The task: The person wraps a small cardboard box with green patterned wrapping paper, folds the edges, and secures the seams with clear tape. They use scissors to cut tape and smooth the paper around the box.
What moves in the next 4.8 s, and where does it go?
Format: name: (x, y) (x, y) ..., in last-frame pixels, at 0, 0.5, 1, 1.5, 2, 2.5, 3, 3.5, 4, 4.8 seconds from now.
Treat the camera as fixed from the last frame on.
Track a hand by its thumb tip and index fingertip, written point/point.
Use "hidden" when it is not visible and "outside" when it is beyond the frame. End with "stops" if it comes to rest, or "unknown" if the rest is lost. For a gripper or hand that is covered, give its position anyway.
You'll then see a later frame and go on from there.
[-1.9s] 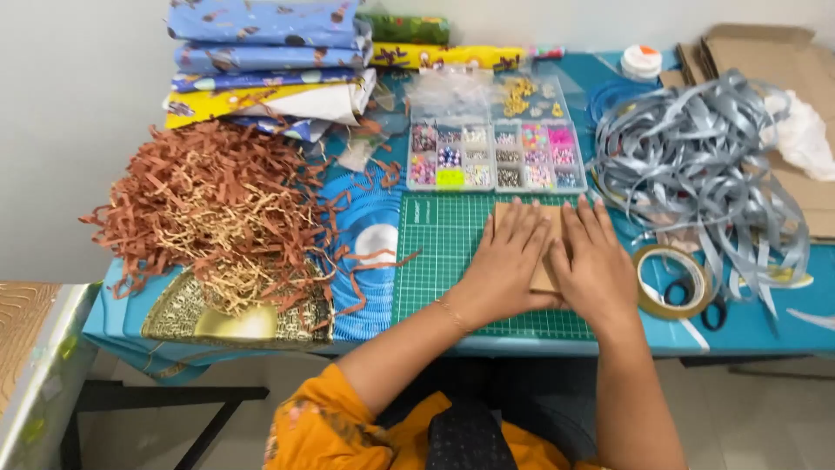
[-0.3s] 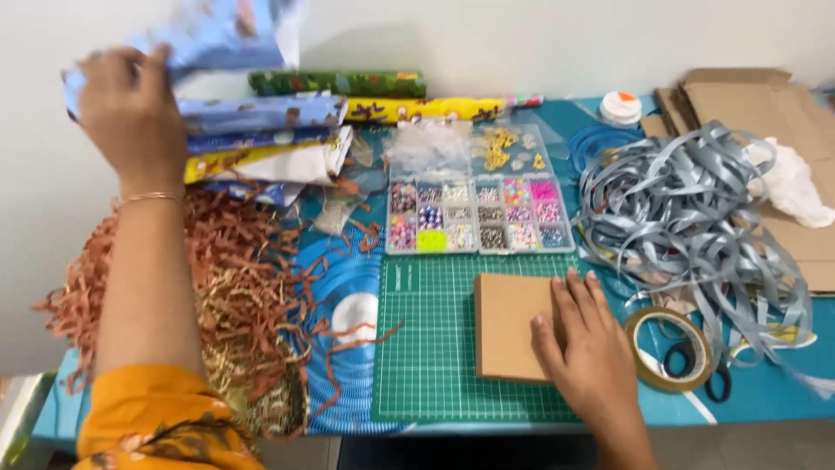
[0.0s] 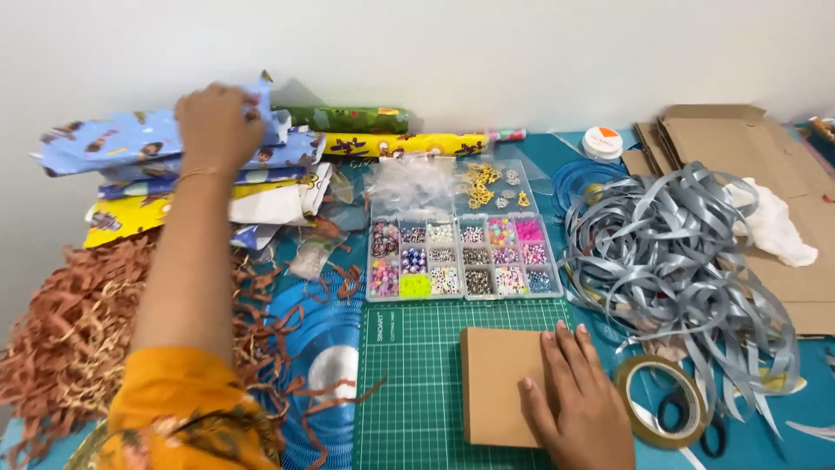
small brown cardboard box: (515, 386) (522, 369) (545, 412) (555, 385) (741, 405) (625, 433) outside outside outside (506, 390)
green patterned wrapping paper: (342, 120) (360, 87) (524, 250) outside (442, 420) (450, 459) (456, 458) (462, 455) (475, 401) outside
light blue patterned wrapping paper: (154, 136) (172, 137) (172, 137) (172, 137) hidden hidden hidden hidden hidden hidden
left hand: (259, 123)/(260, 105) (346, 94)/(350, 85) (399, 198)/(439, 168) (341, 376)/(328, 353) outside (416, 467)/(436, 426) (434, 350)/(436, 325) (443, 353)/(438, 330) (456, 331)/(450, 281) (437, 283)/(443, 248)
right hand: (527, 381)/(545, 331) (526, 371)/(546, 319) (522, 463)/(549, 378) (585, 432)/(604, 376) outside outside/(724, 463) outside outside/(616, 469) outside/(617, 465) (545, 433)/(552, 371)

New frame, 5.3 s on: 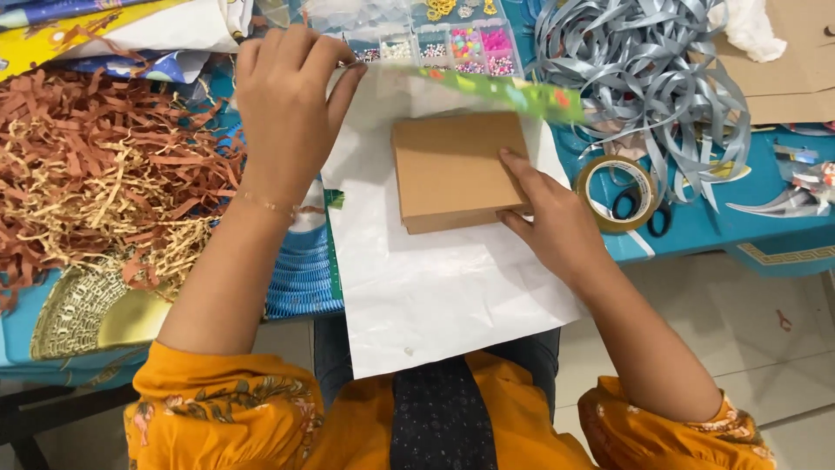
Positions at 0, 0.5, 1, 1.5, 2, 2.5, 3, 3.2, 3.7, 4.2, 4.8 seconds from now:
small brown cardboard box: (462, 171) (465, 201) (465, 201) (465, 201) (461, 124) (453, 108) (444, 111) (444, 111) (444, 111) hidden hidden
green patterned wrapping paper: (450, 248) (455, 246) (447, 160) (435, 178) (445, 165) (446, 152) (447, 152) (448, 144) (453, 147) (431, 151) (448, 155)
left hand: (360, 56)/(343, 62) (395, 141)/(383, 139) (394, 212)/(422, 206) (400, 137)/(402, 139) (426, 180)/(419, 152) (431, 149)/(410, 112) (439, 151)/(415, 109) (486, 216)/(453, 148) (468, 221)/(452, 147) (464, 221)/(449, 160) (448, 209)/(429, 200)
right hand: (503, 220)/(505, 153) (509, 360)/(495, 279) (527, 224)/(525, 215) (515, 182)/(522, 169) (506, 168)/(509, 151) (494, 136)/(494, 123) (493, 130)/(491, 117) (491, 127)/(494, 115) (483, 0)/(482, 4) (486, 141)/(485, 136) (483, 200)/(482, 195)

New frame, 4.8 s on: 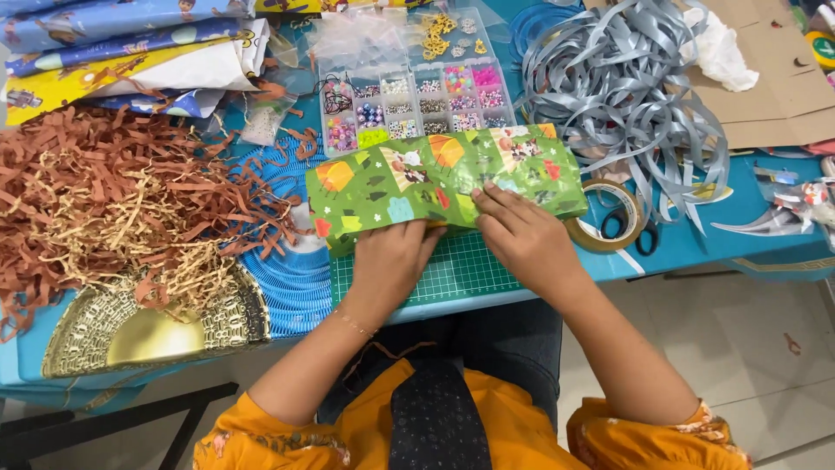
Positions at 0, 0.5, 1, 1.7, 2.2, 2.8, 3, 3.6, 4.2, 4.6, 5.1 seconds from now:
green patterned wrapping paper: (444, 180) (445, 184) (442, 181) (449, 188) (445, 198) (446, 201) (445, 210) (448, 209) (450, 182) stops
left hand: (445, 230)/(427, 222) (455, 219)/(457, 186) (458, 221)/(463, 190) (455, 227)/(462, 199) (451, 238)/(459, 209) (445, 242)/(460, 217) (440, 249)/(457, 227) (420, 169)/(440, 157) (470, 204)/(449, 156) (470, 198)/(448, 158) (465, 202)/(439, 161)
right hand: (477, 221)/(476, 217) (473, 227)/(475, 219) (584, 178)/(601, 157) (566, 155)/(545, 169) (546, 180)/(529, 188) (586, 195)/(559, 200) (555, 211)/(535, 211) (546, 200)/(528, 192) (525, 187)/(526, 163) (506, 151)/(497, 152) (522, 172)/(515, 182)

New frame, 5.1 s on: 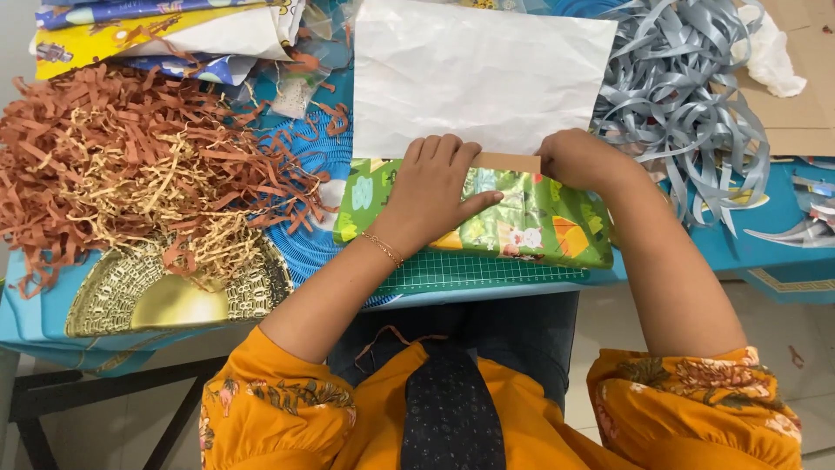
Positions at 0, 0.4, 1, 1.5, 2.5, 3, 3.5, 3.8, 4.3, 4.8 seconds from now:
small brown cardboard box: (502, 163) (501, 159) (476, 161) (480, 163) (479, 158) hidden hidden hidden hidden hidden
green patterned wrapping paper: (480, 176) (477, 180) (476, 189) (474, 186) (468, 176) (479, 202) (480, 202) (474, 205) stops
left hand: (499, 194)/(475, 151) (498, 192)/(474, 154) (461, 189)/(449, 155) (462, 185)/(453, 141) (505, 275)/(492, 196) (487, 261)/(483, 207) (459, 310)/(454, 271) (460, 270)/(479, 228) (477, 274)/(474, 225) (467, 274)/(468, 228)
right hand: (552, 168)/(543, 177) (552, 166)/(536, 176) (511, 180)/(508, 158) (514, 180)/(509, 162) (526, 51)/(525, 2) (551, 193)/(550, 197) (515, 254)/(499, 233) (501, 267)/(481, 231) (486, 267)/(485, 230) (503, 249)/(488, 235)

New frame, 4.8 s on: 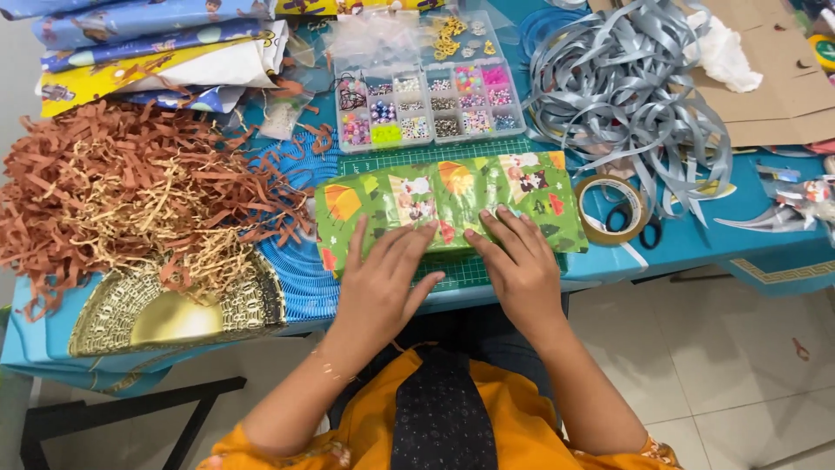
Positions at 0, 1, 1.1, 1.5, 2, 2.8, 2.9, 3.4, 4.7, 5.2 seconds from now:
green patterned wrapping paper: (450, 209) (486, 261) (487, 261) (479, 245) (473, 230) (454, 222) stops
roll of clear yellowish tape: (611, 209) (611, 209) (611, 209) (611, 209) (611, 209) (611, 209) (611, 209) (611, 209) (662, 220) (630, 315)
left hand: (444, 270)/(441, 224) (509, 339)/(475, 266) (513, 343)/(480, 268) (504, 328)/(503, 281) (488, 276)/(511, 254) (447, 214)/(428, 173) (447, 214)/(429, 173) (442, 210)/(431, 175) (569, 281)/(577, 236) (621, 323)/(618, 315)
right hand: (480, 245)/(463, 232) (536, 231)/(541, 240) (531, 220)/(543, 243) (480, 217)/(497, 222) (527, 194)/(515, 175) (469, 196)/(469, 172) (470, 196)/(469, 172) (472, 194)/(469, 175) (639, 277)/(642, 262) (607, 373)/(610, 352)

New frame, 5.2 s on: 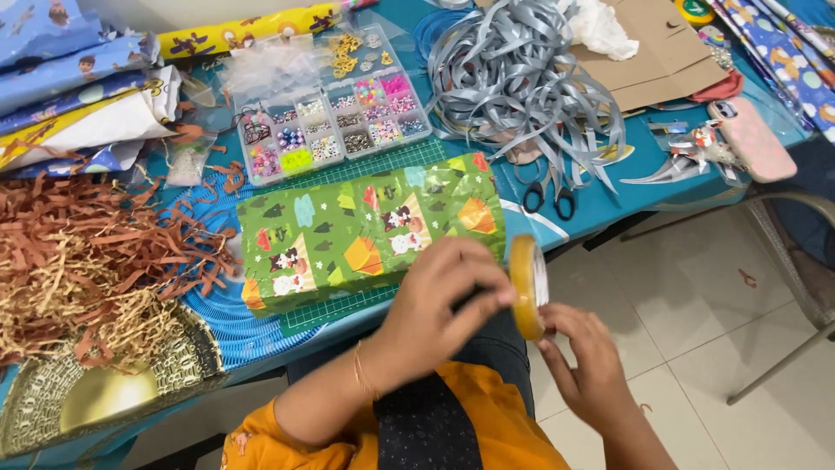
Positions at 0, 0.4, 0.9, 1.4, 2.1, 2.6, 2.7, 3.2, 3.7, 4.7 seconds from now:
roll of clear yellowish tape: (528, 287) (529, 344) (502, 364) (461, 332) (422, 324) (434, 341) (433, 339) (440, 337) (466, 327) (454, 351)
black-handled scissors: (549, 191) (549, 191) (544, 190) (570, 232) (536, 329) (473, 295) (468, 292) (479, 305) (522, 301) (489, 286)
left hand: (512, 298)/(511, 290) (561, 365)/(569, 356) (497, 343)/(503, 338) (463, 327)/(460, 300) (405, 319)/(417, 278) (416, 310)/(420, 288) (418, 312)/(423, 290) (405, 292)/(407, 284) (392, 287)/(378, 251) (455, 305)/(428, 258)
right hand: (538, 344)/(538, 324) (544, 376)/(526, 352) (534, 199)/(562, 194) (568, 249)/(587, 215) (575, 372)/(545, 319) (445, 336)/(452, 290) (446, 329)/(452, 289) (449, 327)/(457, 295) (486, 325)/(501, 295) (470, 317)/(469, 300)

